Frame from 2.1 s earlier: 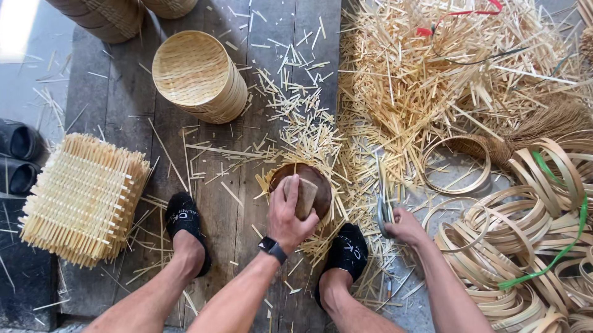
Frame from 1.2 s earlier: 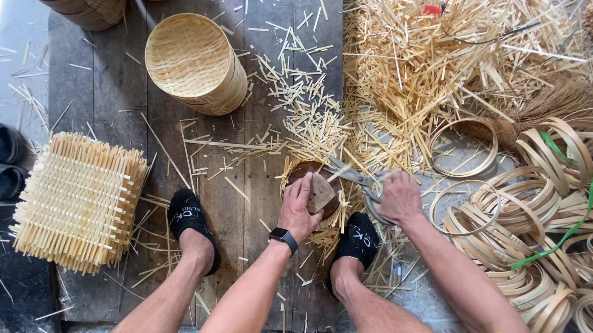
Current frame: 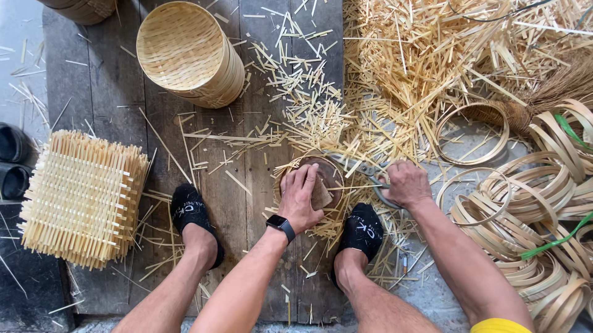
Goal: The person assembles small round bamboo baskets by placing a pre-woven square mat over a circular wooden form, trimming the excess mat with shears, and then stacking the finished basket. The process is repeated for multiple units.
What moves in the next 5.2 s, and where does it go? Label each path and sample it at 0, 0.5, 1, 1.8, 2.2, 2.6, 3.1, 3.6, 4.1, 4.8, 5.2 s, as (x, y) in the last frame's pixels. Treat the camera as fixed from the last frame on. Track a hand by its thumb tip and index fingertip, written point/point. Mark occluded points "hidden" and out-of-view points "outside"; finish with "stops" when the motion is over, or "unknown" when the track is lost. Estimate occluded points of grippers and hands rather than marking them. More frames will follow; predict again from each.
large metal shears: (371, 172) (362, 176) (364, 176) (364, 178) (362, 179) (357, 179) (359, 180) (359, 180) (396, 158) (410, 157) (410, 157)
round wooden form with block handle: (314, 186) (307, 188) (312, 187) (310, 192) (311, 193) (310, 195) (314, 196) (314, 197) (319, 196) (322, 201) (323, 199)
small round bamboo basket: (312, 186) (307, 187) (310, 185) (308, 192) (310, 193) (309, 195) (312, 196) (313, 197) (319, 196) (322, 201) (323, 199)
left hand: (320, 211)/(315, 165) (327, 207)/(294, 165) (317, 209)/(308, 166) (326, 217)/(321, 176) (328, 213)/(327, 182) (318, 224)/(325, 183) (323, 223)/(314, 175) (317, 225)/(322, 179) (332, 213)/(306, 177) (325, 168)/(318, 165) (319, 159)/(312, 158)
right hand: (378, 181)/(393, 177) (382, 180)/(386, 178) (379, 181)/(388, 178) (379, 183)/(388, 178) (379, 181)/(384, 178) (376, 182)/(384, 180) (382, 185)/(386, 183) (376, 189)/(390, 180) (398, 172)/(421, 172) (347, 192)/(350, 192) (347, 190)/(353, 189)

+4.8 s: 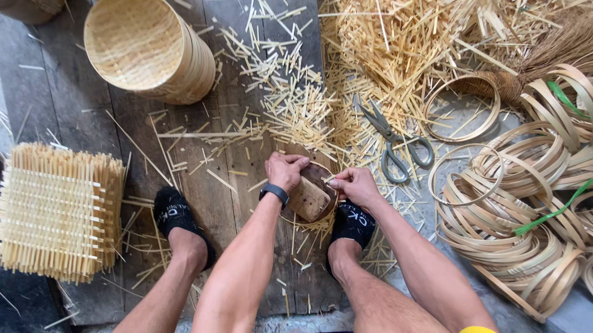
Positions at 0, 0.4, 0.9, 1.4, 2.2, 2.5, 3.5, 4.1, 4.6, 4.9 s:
round wooden form with block handle: (308, 194) (308, 192) (304, 191) (296, 177) (330, 186) (336, 188) (329, 206) (333, 200) (325, 204) (298, 191)
small round bamboo basket: (308, 194) (308, 193) (304, 192) (297, 180) (320, 178) (326, 180) (260, 177) (107, 43) (120, 50) (120, 50)
left hand: (307, 161)/(301, 158) (300, 152)/(293, 151) (277, 192)/(272, 188) (283, 199)/(286, 194) (314, 191)/(307, 169) (326, 190)/(318, 167) (291, 196)/(289, 187) (138, 96)/(143, 83) (232, 147)/(217, 127) (263, 179)/(263, 170)
right hand: (332, 183)/(335, 183) (332, 181)/(337, 179) (332, 194)/(335, 191) (319, 196)/(318, 197) (325, 187)/(317, 182) (335, 184)/(322, 188) (342, 210)/(340, 195) (347, 205)/(339, 208) (342, 204)/(325, 199) (327, 174)/(307, 182)

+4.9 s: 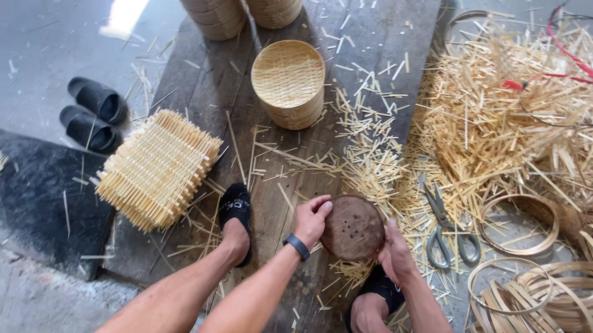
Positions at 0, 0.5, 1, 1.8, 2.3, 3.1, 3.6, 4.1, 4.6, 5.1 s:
square woven bamboo mat: (158, 167) (158, 166) (187, 107) (354, 222) (364, 223) stops
thin bamboo hoop: (511, 286) (511, 286) (511, 286) (511, 286) (520, 299) (439, 290) outside outside outside (381, 243)
left hand: (333, 204)/(332, 197) (201, 179)/(175, 159) (211, 175)/(200, 149) (324, 214)/(317, 203) (310, 191)/(286, 167) (423, 254)/(439, 263) (416, 289)/(424, 288) outside (371, 219)/(370, 264) (342, 184)/(347, 202)
right hand: (390, 222)/(366, 223) (460, 254)/(434, 240) (433, 244)/(413, 233) (384, 234)/(388, 225) (490, 298)/(502, 287) (476, 331)/(488, 305) (417, 306)/(421, 298) (399, 309)/(409, 304) (387, 274)/(388, 270) (463, 222)/(428, 220)

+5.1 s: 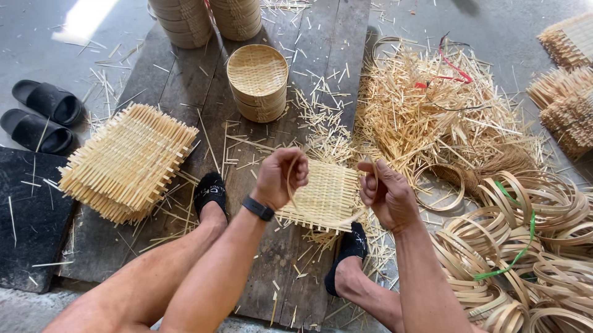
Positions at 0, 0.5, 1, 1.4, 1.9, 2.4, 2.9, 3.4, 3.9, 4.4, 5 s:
large metal shears: (385, 190) (385, 190) (385, 190) (385, 190) (385, 190) (385, 190) (385, 190) (385, 190) (385, 190) (377, 200) (377, 217)
round wooden form with block handle: hidden hidden hidden hidden hidden hidden hidden hidden hidden (304, 201) (311, 192)
square woven bamboo mat: (320, 194) (320, 194) (320, 194) (320, 194) (320, 194) (320, 194) (316, 185) (313, 177) (316, 184) (314, 202) (321, 181)
thin bamboo hoop: (329, 191) (327, 194) (314, 189) (312, 194) (311, 197) (309, 195) (316, 187) (313, 177) (315, 188) (318, 185) (323, 181)
left hand: (295, 145)/(300, 160) (304, 150)/(293, 163) (288, 174)/(287, 173) (282, 184)/(280, 182) (282, 188)/(278, 185) (281, 187)/(278, 184) (315, 169)/(315, 168) (311, 165)/(312, 165) (311, 163)/(306, 171) (294, 230)/(300, 225) (315, 212)/(311, 175)
right hand: (382, 160)/(360, 166) (360, 164)/(357, 188) (340, 191)/(342, 190) (335, 197)/(339, 195) (335, 199)/(338, 196) (333, 200)/(336, 197) (299, 222)/(303, 186) (311, 176)/(317, 167) (332, 162)/(325, 173) (383, 230)/(388, 228) (371, 239)/(379, 228)

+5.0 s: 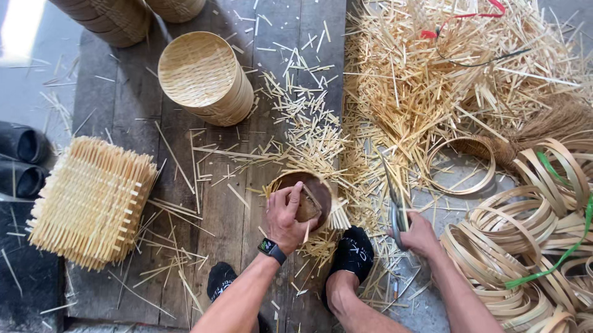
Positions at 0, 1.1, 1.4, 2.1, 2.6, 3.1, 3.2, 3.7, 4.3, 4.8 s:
large metal shears: (397, 205) (366, 198) (361, 202) (355, 200) (356, 200) (356, 198) (357, 198) (351, 198) (348, 199) (357, 199)
left hand: (312, 220)/(299, 183) (324, 225)/(325, 198) (325, 227)/(333, 206) (321, 221)/(315, 183) (310, 223)/(314, 185) (318, 226)/(323, 199) (317, 226)/(325, 198) (325, 217)/(302, 180) (313, 225)/(317, 188) (304, 230)/(317, 189)
right hand: (389, 233)/(402, 217) (379, 209)/(387, 201) (365, 206)/(377, 203) (359, 210)/(377, 211) (365, 209)/(381, 209) (371, 206)/(378, 202) (362, 208)/(381, 203) (355, 211)/(373, 197) (363, 208)/(373, 206) (365, 206)/(379, 203)

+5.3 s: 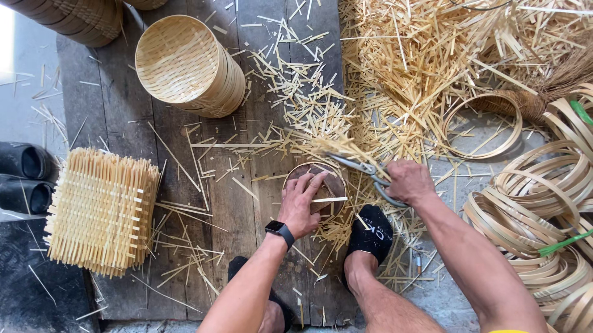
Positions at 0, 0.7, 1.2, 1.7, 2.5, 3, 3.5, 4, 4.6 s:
large metal shears: (372, 171) (390, 167) (383, 176) (418, 164) stops
round wooden form with block handle: (315, 190) (317, 188) (321, 190) (328, 199) (325, 195) (327, 190) (322, 189) (338, 188) (412, 186)
square woven bamboo mat: (315, 190) (317, 188) (321, 190) (328, 197) (326, 195) (328, 192) (322, 189) (332, 176) (293, 176)
thin bamboo hoop: (315, 190) (317, 188) (321, 190) (328, 197) (326, 195) (328, 192) (322, 189) (332, 176) (293, 176)
left hand: (315, 214)/(325, 173) (326, 211)/(320, 168) (329, 214)/(323, 170) (325, 167)/(320, 162) (297, 187)/(292, 182) (295, 191)/(301, 190) (308, 209)/(308, 201) (320, 177)/(321, 165) (318, 189)/(305, 173)
right hand: (387, 181)/(394, 175) (389, 184)/(412, 174) (390, 187)/(404, 186) (369, 189)/(376, 179) (351, 195)/(352, 196) (350, 197)/(348, 198) (346, 199)/(346, 203) (329, 197)/(348, 173) (400, 192)/(428, 164)

